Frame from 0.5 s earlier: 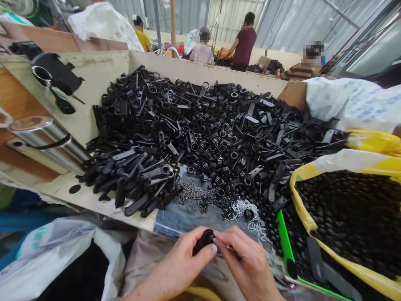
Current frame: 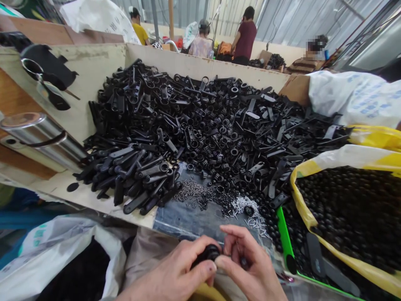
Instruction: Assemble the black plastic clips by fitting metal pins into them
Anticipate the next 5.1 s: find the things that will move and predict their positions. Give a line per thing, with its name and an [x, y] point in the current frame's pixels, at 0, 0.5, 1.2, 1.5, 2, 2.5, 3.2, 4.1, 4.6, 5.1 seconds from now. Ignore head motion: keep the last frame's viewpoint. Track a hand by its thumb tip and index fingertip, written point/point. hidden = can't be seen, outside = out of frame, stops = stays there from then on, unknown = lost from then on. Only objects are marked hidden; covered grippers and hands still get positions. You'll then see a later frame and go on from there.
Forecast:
black plastic clip with ring end: [207, 255] [213, 238] [197, 236] [197, 239] [196, 245] [191, 239] [183, 203] [177, 220] [178, 220] [187, 217]
thin metal pin tool: hidden [228, 230] [223, 225] hidden hidden hidden [223, 222] hidden hidden [225, 215]
left hand: [212, 261]/[221, 261] [202, 248]/[212, 232] [211, 243]/[209, 237] [203, 248]/[202, 243] [205, 253]/[202, 242] [204, 249]/[203, 239] [185, 203]/[184, 208] [188, 217]/[185, 226] [187, 217]/[186, 223] [205, 216]/[199, 224]
right hand: [217, 255]/[217, 236] [212, 237]/[208, 224] [206, 227]/[200, 224] [204, 232]/[198, 224] [197, 238]/[193, 238] [195, 232]/[191, 231] [216, 221]/[211, 230] [201, 212]/[196, 216] [208, 205]/[206, 211] [208, 215]/[205, 219]

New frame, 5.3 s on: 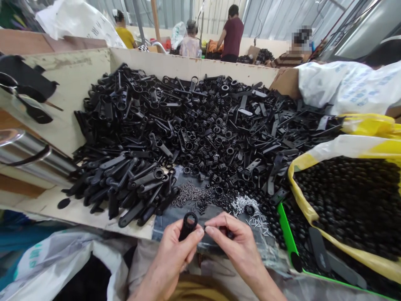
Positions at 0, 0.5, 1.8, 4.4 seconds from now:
black plastic clip with ring end: [188, 227] [193, 231] [205, 244] [198, 226]
thin metal pin tool: [226, 222] hidden hidden [231, 171]
left hand: [207, 225]/[200, 232] [211, 229]/[203, 238] [212, 255]/[206, 231] [210, 221]/[205, 219]
right hand: [206, 226]/[204, 230] [213, 235]/[209, 237] [218, 239]/[213, 239] [236, 173]/[233, 175]

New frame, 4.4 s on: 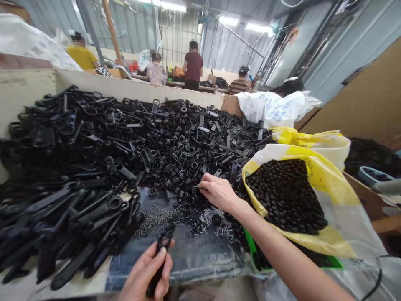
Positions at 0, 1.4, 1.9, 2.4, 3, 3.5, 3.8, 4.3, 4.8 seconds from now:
black plastic clip with ring end: [160, 258] [157, 251] [165, 245] [168, 251] [182, 256] [121, 238] [26, 220] hidden hidden
black plastic clip with ring end: hidden hidden hidden hidden hidden hidden hidden [130, 168] [141, 202]
thin metal pin tool: [197, 186] hidden hidden hidden hidden hidden [143, 178] hidden hidden
left hand: [171, 247]/[171, 245] [162, 248]/[164, 232] [165, 239]/[172, 229] [172, 249]/[179, 237] [185, 261]/[193, 254] [117, 244]/[127, 229] [39, 205]/[45, 199] [1, 243]/[20, 231] unknown
right hand: [202, 188]/[199, 189] [180, 251]/[178, 263] [182, 278]/[173, 262] [177, 277]/[168, 261] [178, 260]/[180, 259] [149, 251]/[149, 229] [141, 183]/[139, 186] [128, 175]/[133, 178] [173, 280]/[174, 285]

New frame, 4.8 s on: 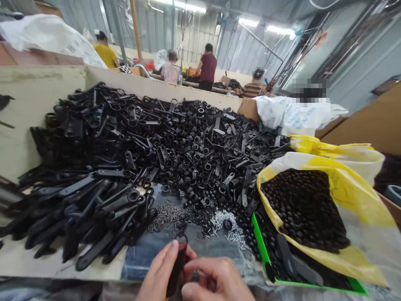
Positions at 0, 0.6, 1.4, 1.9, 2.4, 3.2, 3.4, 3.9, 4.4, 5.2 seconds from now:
black plastic clip with ring end: [157, 196] [175, 261] [185, 261] [188, 266] [182, 290] [178, 275] [179, 277] [163, 245] [170, 236] [170, 247]
thin metal pin tool: hidden [212, 196] hidden hidden hidden hidden hidden [209, 241] [181, 234] hidden
right hand: [186, 277]/[186, 282] [211, 199]/[206, 199] [196, 251]/[192, 254] [195, 265]/[194, 261] [200, 266]/[190, 261] [186, 269]/[176, 255] [186, 270]/[177, 256] [197, 244]/[191, 245] [185, 234]/[183, 239] [192, 239]/[188, 245]

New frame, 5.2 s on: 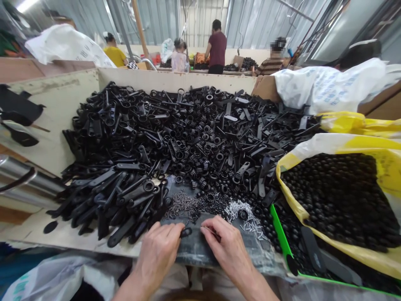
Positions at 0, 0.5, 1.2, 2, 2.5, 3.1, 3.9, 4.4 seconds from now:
black plastic clip with ring end: [185, 232] [186, 222] [175, 233] [178, 237] [186, 238] [196, 244] [186, 241] [188, 239]
left hand: [171, 231]/[184, 228] [179, 223]/[186, 226] [192, 230]/[188, 241] [192, 234]/[190, 244] [203, 233]/[197, 241] [208, 253]/[208, 243] [189, 244]/[188, 231] [192, 244]/[190, 233]
right hand: [205, 226]/[202, 232] [206, 227]/[201, 232] [197, 230]/[193, 233] [197, 236]/[192, 239] [204, 242]/[201, 244] [207, 241]/[203, 241] [202, 261]/[192, 242] [205, 250]/[192, 245]

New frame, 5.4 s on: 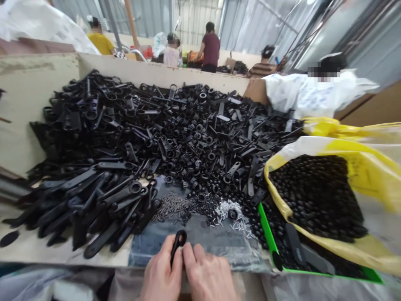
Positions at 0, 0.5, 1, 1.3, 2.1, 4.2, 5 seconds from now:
black plastic clip with ring end: [178, 245] [177, 238] [176, 230] [179, 225] [184, 227] [170, 225] [65, 203]
flat black plastic clip lever: hidden hidden hidden [205, 210] [199, 230] hidden hidden
thin metal pin tool: hidden hidden [217, 161] hidden hidden hidden [126, 140]
right hand: [190, 254]/[185, 251] [214, 209]/[214, 209] [213, 163]/[216, 168] [211, 207]/[210, 218] [194, 241]/[191, 252] [163, 226]/[167, 220] [122, 143]/[129, 144]

